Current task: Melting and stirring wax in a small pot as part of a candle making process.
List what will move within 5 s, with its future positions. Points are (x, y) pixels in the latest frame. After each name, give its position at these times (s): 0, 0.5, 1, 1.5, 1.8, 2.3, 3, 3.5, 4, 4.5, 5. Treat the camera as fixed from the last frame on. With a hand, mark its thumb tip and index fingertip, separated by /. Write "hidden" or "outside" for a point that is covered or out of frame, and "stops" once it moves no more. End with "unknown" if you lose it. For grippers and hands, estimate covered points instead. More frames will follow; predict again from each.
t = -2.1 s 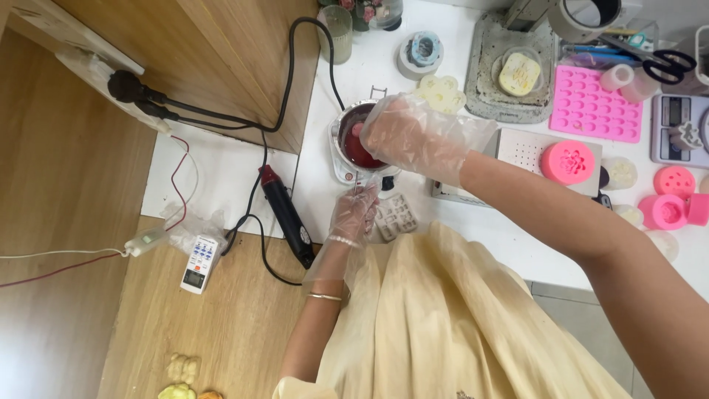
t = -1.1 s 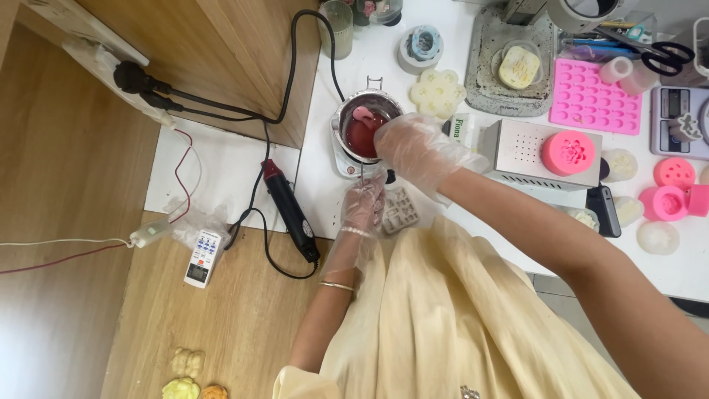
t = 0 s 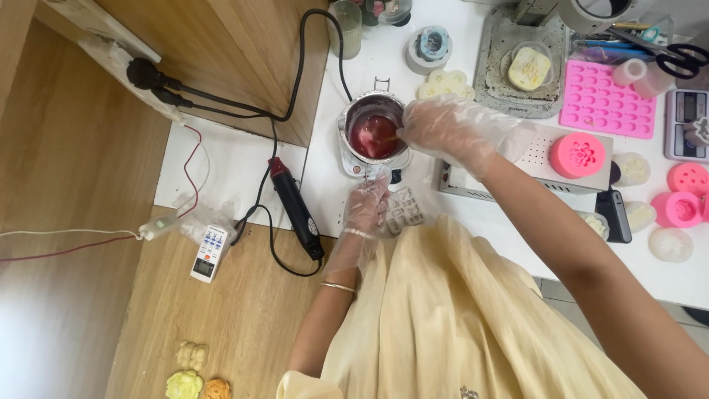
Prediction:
black heat gun with red nozzle: (296, 208) (296, 208) (296, 208) (296, 208) (296, 208) (296, 208) (288, 220) (306, 203) (343, 154) (330, 193) (352, 202)
left hand: (386, 177)/(384, 193) (386, 178)/(385, 192) (386, 179)/(384, 194) (384, 180)/(382, 193) (385, 178)/(385, 195) (361, 180)/(370, 191) (305, 227)/(301, 230) (299, 224)/(318, 213) (331, 187)/(337, 147) (322, 252)/(315, 178) (351, 253)/(341, 182)
right hand: (405, 134)/(421, 134) (406, 110)/(428, 121) (413, 104)/(434, 106) (437, 132)/(439, 132) (420, 141)/(416, 131) (420, 151)/(417, 143) (418, 162)/(415, 152) (420, 149)/(430, 154) (439, 134)/(431, 133) (435, 140)/(422, 141) (425, 148)/(419, 137)

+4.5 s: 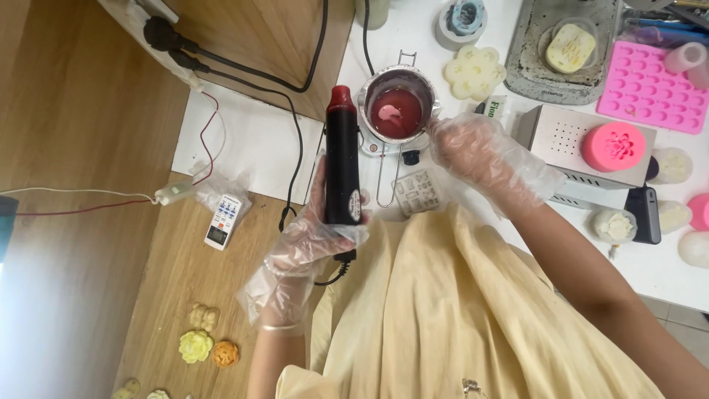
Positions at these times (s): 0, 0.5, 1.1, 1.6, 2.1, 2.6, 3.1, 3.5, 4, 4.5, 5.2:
black heat gun with red nozzle: (342, 171) (364, 182) (368, 165) (359, 158) (356, 158) (345, 164) (347, 164) (347, 162) (345, 160) (342, 159) (338, 157)
thin metal stirring rod: (419, 122) (425, 121) (428, 118) (429, 114) (430, 112) (431, 112) (431, 112) (431, 111) (430, 111) (432, 113) (438, 112)
left hand: (329, 230)/(329, 154) (359, 233)/(355, 160) (363, 193)/(362, 146) (353, 180)/(356, 139) (345, 176)/(352, 138) (332, 177)/(347, 145) (334, 176)/(350, 144) (336, 172)/(351, 143) (332, 171)/(348, 142) (321, 172)/(350, 142) (316, 171)/(347, 141)
right hand: (461, 124)/(446, 123) (449, 131)/(444, 119) (449, 124)/(434, 103) (450, 121)/(443, 107) (453, 123)/(461, 116) (468, 128)/(450, 101) (462, 124)/(446, 99) (463, 125)/(444, 99) (460, 124)/(443, 98) (464, 127)/(447, 99) (476, 129)/(457, 103)

